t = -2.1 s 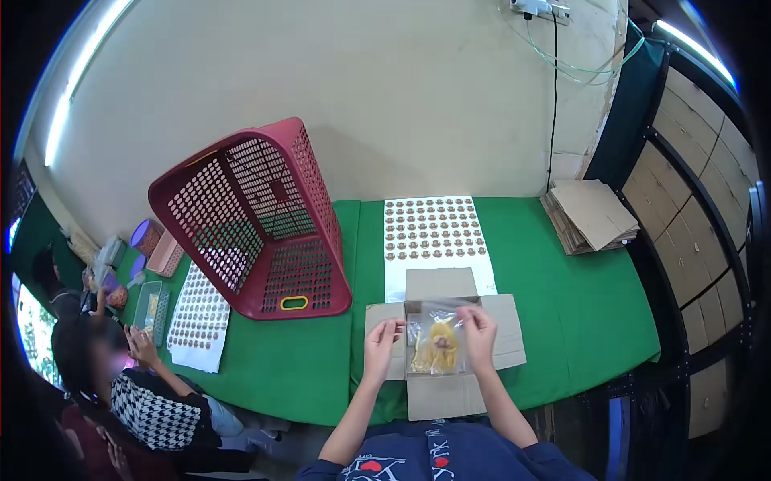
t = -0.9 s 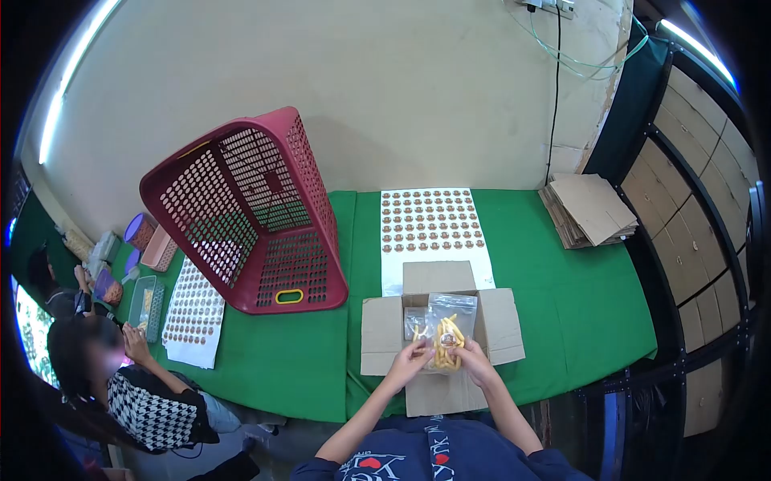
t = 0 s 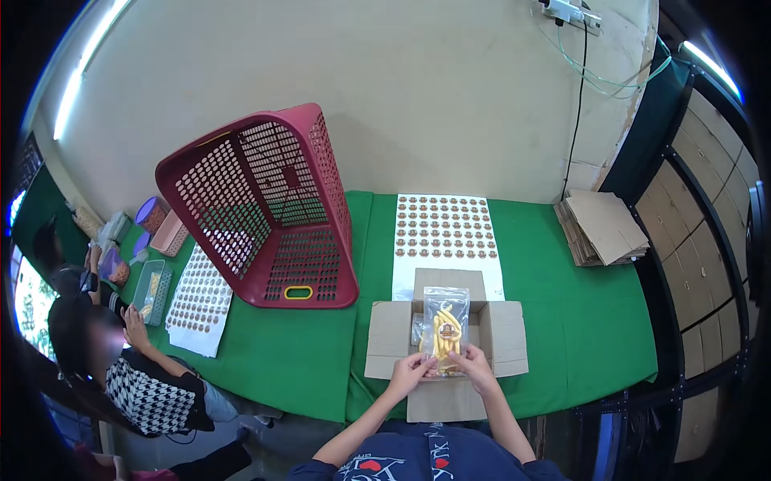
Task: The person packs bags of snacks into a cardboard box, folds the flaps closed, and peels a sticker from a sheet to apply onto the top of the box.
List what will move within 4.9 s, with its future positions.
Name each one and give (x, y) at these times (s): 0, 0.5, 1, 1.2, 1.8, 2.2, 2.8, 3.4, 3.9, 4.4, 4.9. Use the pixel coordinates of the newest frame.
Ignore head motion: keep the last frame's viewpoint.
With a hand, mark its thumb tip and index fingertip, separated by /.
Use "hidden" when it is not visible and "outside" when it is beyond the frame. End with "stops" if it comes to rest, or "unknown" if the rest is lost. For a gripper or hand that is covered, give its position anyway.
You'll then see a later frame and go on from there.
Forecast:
clear bag of yellow snack sticks: (446, 327) (449, 340) (483, 334) (491, 335) (491, 339) (469, 341) (436, 354) (440, 361) (440, 355) (440, 342) (458, 338)
left hand: (434, 361)/(436, 365) (441, 359)/(440, 361) (451, 357)/(447, 338) (444, 364)/(443, 340) (443, 364)/(440, 338) (449, 338)/(451, 331) (434, 328)/(436, 327) (433, 333)/(441, 334) (418, 331)/(423, 325) (434, 354)/(432, 345) (448, 364)/(447, 362)
right hand: (452, 350)/(452, 349) (457, 358)/(457, 353) (485, 339)/(488, 334) (495, 340)/(497, 336) (495, 344)/(496, 341) (475, 347)/(475, 341) (442, 355)/(443, 348) (455, 334)/(450, 333) (464, 329)/(452, 329) (457, 342)/(451, 340) (467, 350)/(463, 349)

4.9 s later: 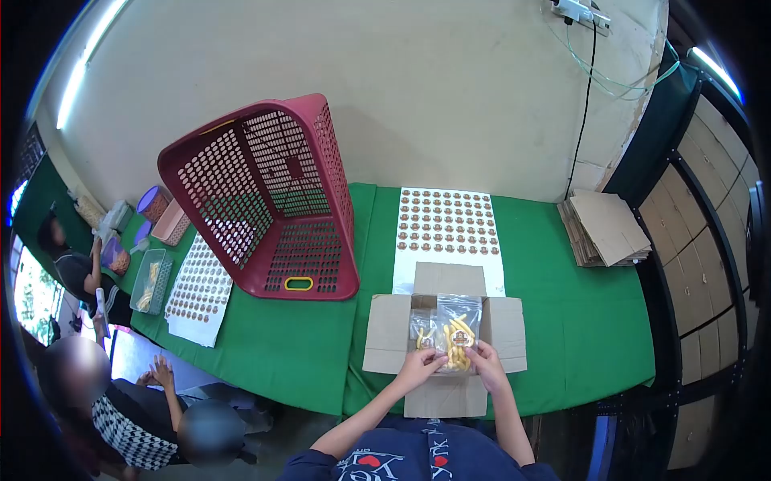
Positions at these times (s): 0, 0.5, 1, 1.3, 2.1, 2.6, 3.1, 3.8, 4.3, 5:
clear bag of yellow snack sticks: (458, 334) (484, 331) (463, 336) (433, 337) (443, 345) (436, 348) (434, 338) (432, 344) stops
left hand: (447, 360)/(446, 358) (444, 364)/(445, 338) (451, 348)/(444, 328) (434, 328)/(428, 315) (432, 330)/(431, 327) (416, 327)/(423, 328) (447, 352)/(438, 322) (427, 335)/(427, 334) (422, 333)/(421, 334) (409, 328)/(406, 328)
right hand: (467, 346)/(463, 345) (488, 343)/(497, 332) (468, 349)/(475, 339) (431, 362)/(443, 343) (456, 329)/(457, 328) (456, 331)/(454, 331) (445, 337)/(444, 333) (442, 332)/(443, 331) (439, 336)/(439, 333) (445, 333)/(448, 336)

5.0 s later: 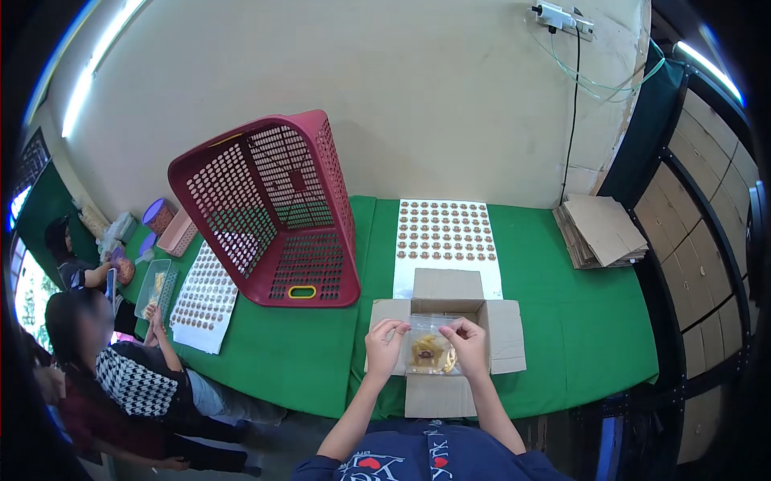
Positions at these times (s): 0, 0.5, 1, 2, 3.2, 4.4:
clear bag of yellow snack sticks: (426, 345) (439, 341) (442, 327) (440, 337) (433, 339) (451, 348)
left hand: (407, 326)/(405, 326) (415, 323)/(416, 321) (430, 342)/(427, 342) (439, 347)/(430, 354) (434, 343)/(433, 340) (441, 368)/(439, 341)
right hand: (442, 330)/(445, 333) (465, 321)/(465, 328) (443, 342)/(441, 338) (450, 337)/(441, 337) (440, 352)/(437, 343) (456, 358)/(460, 332)

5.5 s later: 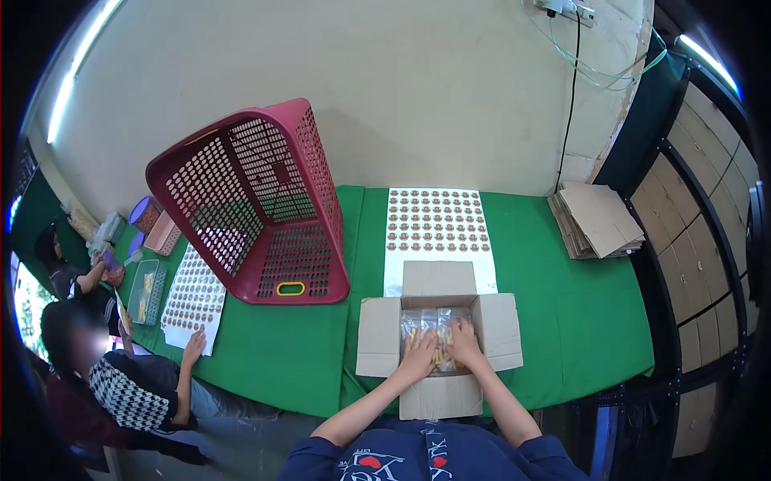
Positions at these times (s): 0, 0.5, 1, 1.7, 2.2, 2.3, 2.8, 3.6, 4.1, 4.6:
left hand: (433, 362)/(438, 336) (431, 368)/(436, 341) (400, 360)/(381, 338) (409, 396)/(383, 350) (397, 375)/(374, 343) (392, 365)/(369, 342) (391, 366)/(378, 345) stops
right hand: (446, 347)/(451, 321) (448, 365)/(451, 336) (473, 360)/(491, 337) (450, 397)/(480, 349) (487, 336)/(491, 328) (489, 320)/(497, 308) (483, 305)/(494, 287) (495, 291)/(500, 283) (493, 283)/(494, 284) (492, 285)/(493, 282)

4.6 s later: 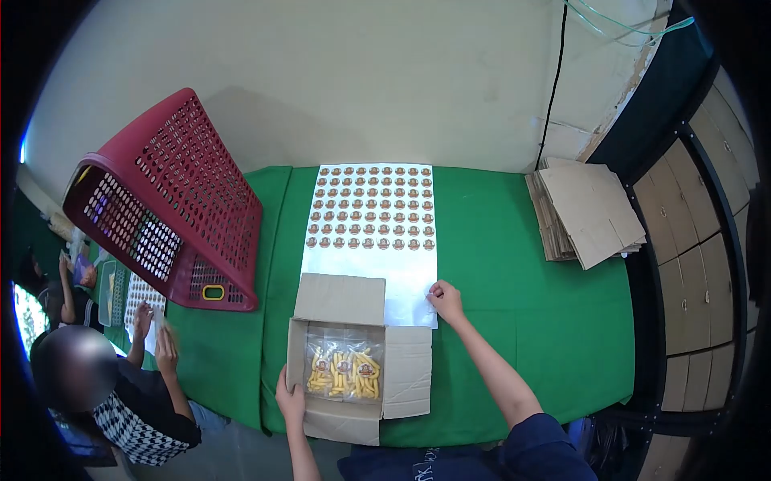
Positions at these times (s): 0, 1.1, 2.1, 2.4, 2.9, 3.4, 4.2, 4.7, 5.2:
clear bag of yellow snack sticks: (163, 333) (163, 333) (163, 333) (163, 333) (163, 333) (163, 333) (163, 333) (121, 332) (179, 409)
right hand: (431, 296)/(433, 292) (436, 296)/(438, 294) (440, 295)/(443, 292) (439, 298)/(439, 294) (440, 314)/(432, 298) (436, 319)/(434, 298) (307, 414)/(319, 410) (313, 415)/(327, 413) (269, 380)/(273, 356)

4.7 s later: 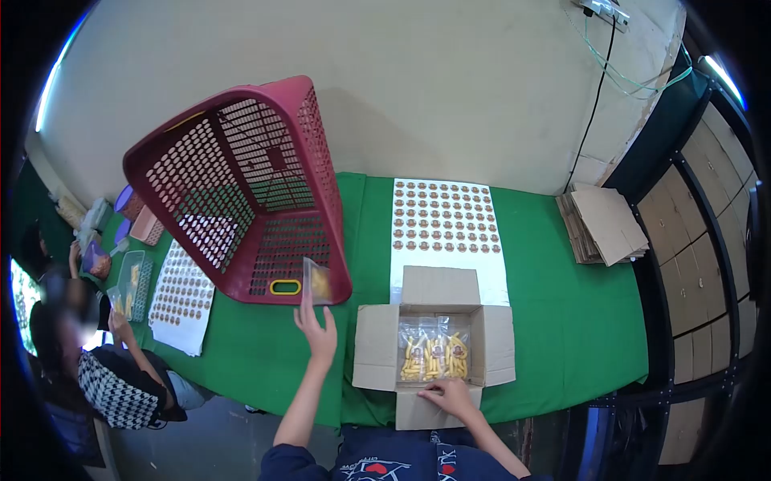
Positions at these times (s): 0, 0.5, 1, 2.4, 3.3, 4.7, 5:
clear bag of yellow snack sticks: (317, 284) (419, 336) (423, 342) (424, 349) (430, 346) (417, 376) (406, 373)
left hand: (326, 310)/(310, 292) (416, 387)/(415, 358) (419, 347)/(409, 350) (430, 362)/(413, 353) (415, 343)/(416, 342) (413, 346)/(416, 346) (405, 341)/(404, 340)
right hand: (421, 394)/(429, 392) (419, 347)/(435, 318) (426, 349)/(426, 335) (433, 342)/(427, 346) (437, 337)/(431, 338) (421, 346)/(418, 340) (423, 340)/(420, 339)

